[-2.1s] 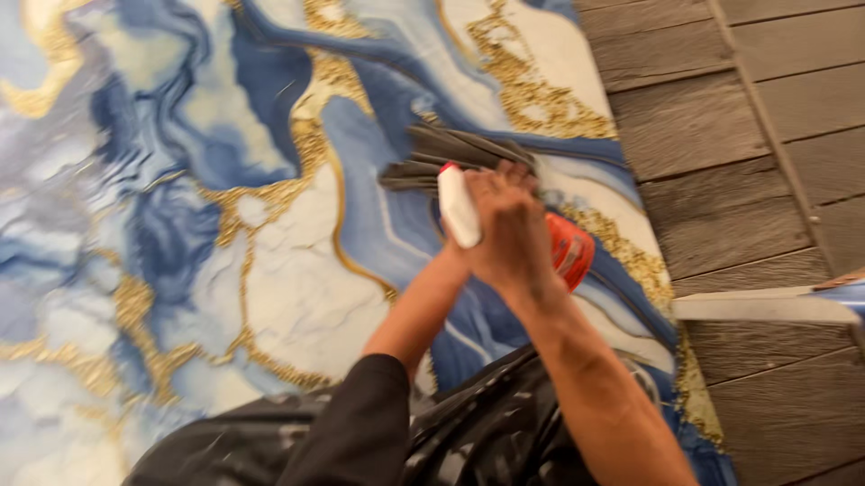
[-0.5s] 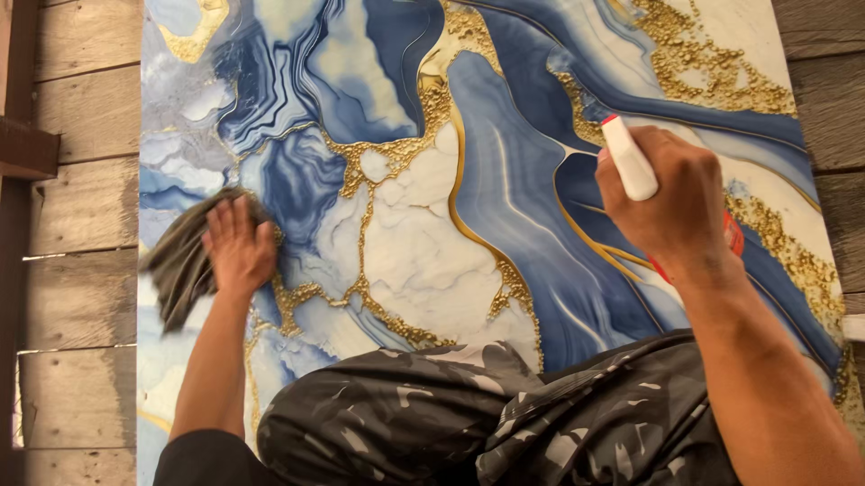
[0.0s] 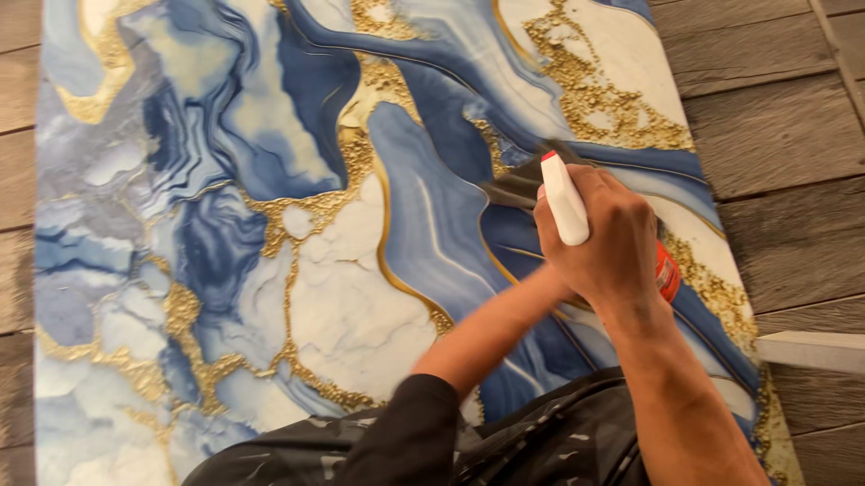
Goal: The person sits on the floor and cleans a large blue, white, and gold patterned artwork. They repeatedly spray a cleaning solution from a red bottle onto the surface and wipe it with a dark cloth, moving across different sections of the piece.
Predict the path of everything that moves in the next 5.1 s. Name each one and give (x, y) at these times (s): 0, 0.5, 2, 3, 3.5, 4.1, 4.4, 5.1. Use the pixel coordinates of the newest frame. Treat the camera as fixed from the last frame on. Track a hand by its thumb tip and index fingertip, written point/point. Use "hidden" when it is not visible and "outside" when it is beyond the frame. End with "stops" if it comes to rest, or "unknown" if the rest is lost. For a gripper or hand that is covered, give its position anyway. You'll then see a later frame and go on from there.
dark grey cloth: (530, 181) (632, 179) outside outside outside (164, 372) (238, 256) (361, 200)
red spray bottle with white trigger head: (615, 243) (655, 267) (153, 421) outside outside (139, 362) (276, 185) (365, 130)
left hand: (638, 271)/(646, 232) (621, 217)/(630, 186) outside outside outside (237, 327)/(213, 303) (302, 244)/(295, 209) (469, 225)/(463, 185)
right hand: (546, 192)/(555, 171) (594, 214)/(605, 200) (70, 455)/(59, 431) outside outside (47, 411)/(70, 389) (187, 194)/(205, 183) (279, 111)/(302, 106)

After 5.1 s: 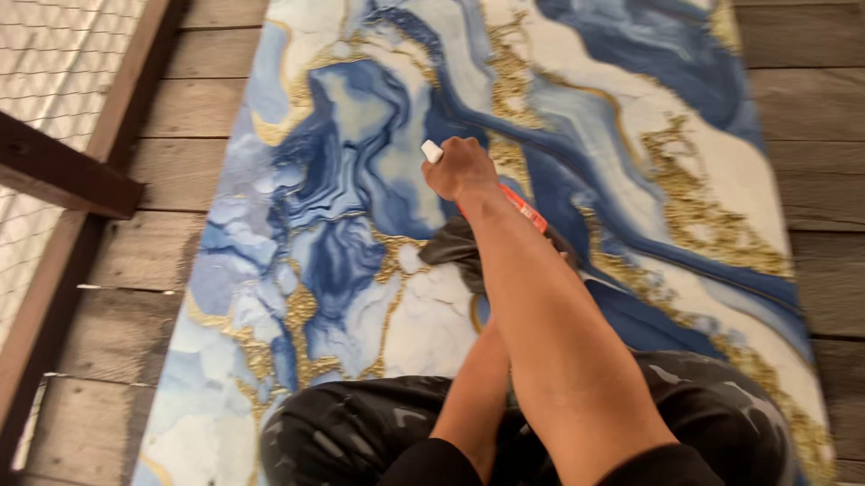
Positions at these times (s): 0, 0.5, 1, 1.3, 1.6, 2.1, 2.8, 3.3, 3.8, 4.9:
dark grey cloth: (462, 248) (481, 245) (503, 196) (649, 196) (671, 197) (339, 147) (232, 210) (516, 128) (700, 155) (655, 190)
red spray bottle with white trigger head: (493, 193) (666, 261) (749, 244) (766, 244) (760, 258) (657, 232) (653, 200) (765, 189) (766, 153) (712, 151)
left hand: (557, 295)/(560, 257) (550, 266)/(533, 230) (575, 198)/(565, 163) (719, 263)/(733, 231) (705, 252)/(715, 221) (370, 150)/(345, 128) (294, 199)/(271, 177) (584, 153)/(577, 119) (758, 235)/(779, 195) (681, 231)/(676, 189)
right hand: (430, 165)/(446, 163) (638, 193)/(638, 201) (733, 174)/(722, 186) (762, 166)/(753, 179) (735, 184)/(737, 187) (610, 182)/(618, 182) (610, 155)/(613, 159) (799, 99)/(784, 107) (809, 71)/(777, 91) (729, 68)/(719, 87)

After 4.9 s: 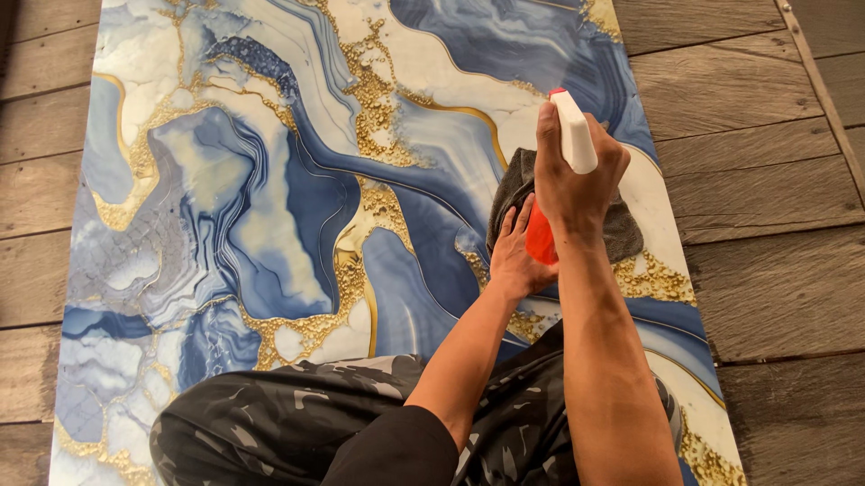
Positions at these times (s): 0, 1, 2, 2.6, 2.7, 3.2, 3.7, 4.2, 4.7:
dark grey cloth: (541, 209) (539, 211) (561, 197) (385, 202) (355, 205) (340, 207) (332, 206) (332, 202) (340, 202)
red spray bottle with white trigger head: (554, 196) (562, 202) (464, 222) (394, 203) (389, 205) (372, 226) (349, 235) (332, 241) (409, 186)
left hand: (572, 253)/(562, 205) (564, 255)/(555, 209) (545, 249)/(537, 201) (413, 233)/(389, 194) (372, 230)/(338, 202) (358, 230)/(323, 207) stops
right hand: (547, 104)/(552, 118) (562, 103)/(556, 138) (425, 166)/(437, 175) (352, 143)/(369, 149) (346, 150)/(361, 156) (328, 183)/(345, 194) (303, 199)/(317, 204) (286, 210)/(303, 214) (381, 121)/(392, 129)

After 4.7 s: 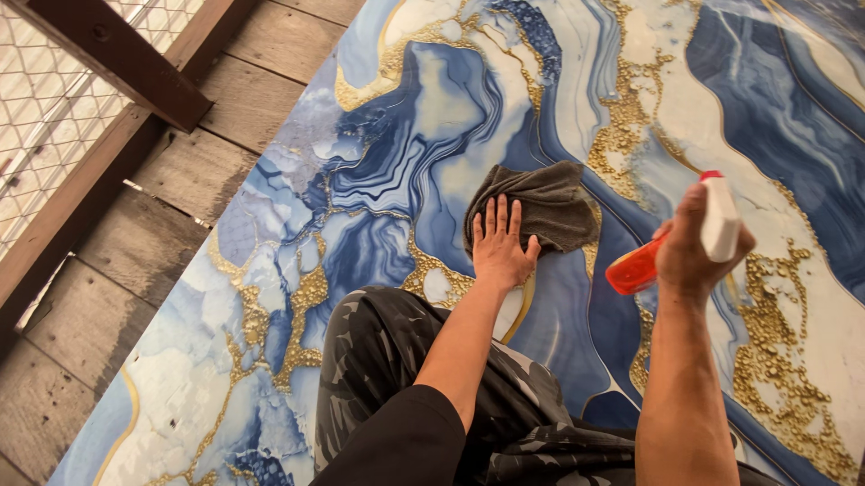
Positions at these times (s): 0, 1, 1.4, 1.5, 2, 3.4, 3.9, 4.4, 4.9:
dark grey cloth: (532, 208) (534, 214) (536, 214) (535, 215) (535, 216) (539, 212) (654, 207) (809, 313) (756, 185)
red spray bottle with white trigger head: (662, 251) (748, 274) (766, 289) (766, 291) (778, 309) (705, 314) (809, 376) outside (833, 366)
left hand: (535, 237)/(514, 198) (531, 241)/(512, 202) (531, 244)/(512, 204) (531, 244)/(512, 204) (531, 245)/(512, 205) (548, 238)/(528, 198) (693, 260)/(692, 213) (798, 354)/(847, 346) (763, 199)/(771, 157)
right hand: (691, 183)/(680, 191) (829, 202)/(802, 214) (852, 226)/(833, 235) (849, 227)/(833, 234) (858, 244)/(831, 264) (756, 256)/(763, 248) outside outside outside

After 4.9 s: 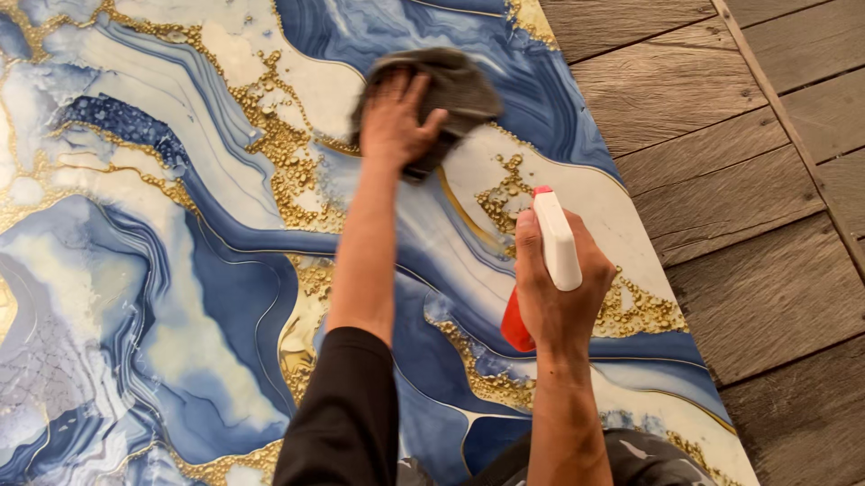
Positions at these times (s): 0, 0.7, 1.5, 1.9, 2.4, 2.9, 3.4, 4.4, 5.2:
dark grey cloth: (430, 105) (4, 332) outside (221, 158) (580, 150) (422, 68) (69, 220) (31, 326) (619, 238)
red spray bottle with white trigger head: (538, 286) (360, 314) (381, 309) (449, 277) (530, 286) (505, 292) (433, 308) (312, 315) (467, 276)
left hand: (442, 114)/(419, 73) (15, 322)/outside outside (290, 127)/(239, 114) (611, 208)/(635, 176) (438, 75)/(415, 38) (89, 214)/(36, 207) (112, 266)/(52, 267) (647, 311)/(672, 271)
right hand: (527, 213)/(528, 210) (321, 282)/(333, 270) (344, 263)/(357, 251) (447, 223)/(462, 204) (503, 234)/(521, 210) (487, 247)/(499, 227) (412, 263)/(420, 249) (281, 283)/(281, 274) (438, 231)/(445, 213)

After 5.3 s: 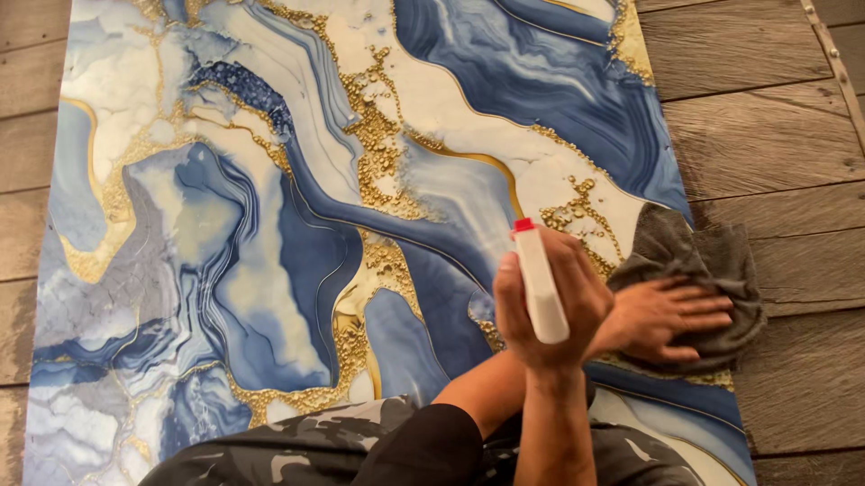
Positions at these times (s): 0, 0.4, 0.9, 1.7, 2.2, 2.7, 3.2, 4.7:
dark grey cloth: (687, 283) (357, 161) (65, 307) (347, 154) (647, 211) (322, 118) (79, 274) (537, 146)
red spray bottle with white trigger head: (541, 294) (522, 296) (433, 228) (538, 250) (565, 249) (506, 257) (480, 239) (519, 179)
left hand: (683, 352)/(717, 312) (364, 188)/(349, 150) (92, 301)/(46, 305) (423, 153)/(387, 126) (648, 286)/(681, 244) (337, 140)/(309, 108) (104, 264)/(61, 272) (538, 177)/(528, 131)
right hand: (518, 251)/(529, 232) (511, 242)/(516, 236) (415, 175)/(422, 176) (533, 184)/(537, 168) (541, 194)/(550, 175) (480, 210)/(482, 196) (451, 193)/(457, 189) (488, 143)/(491, 124)

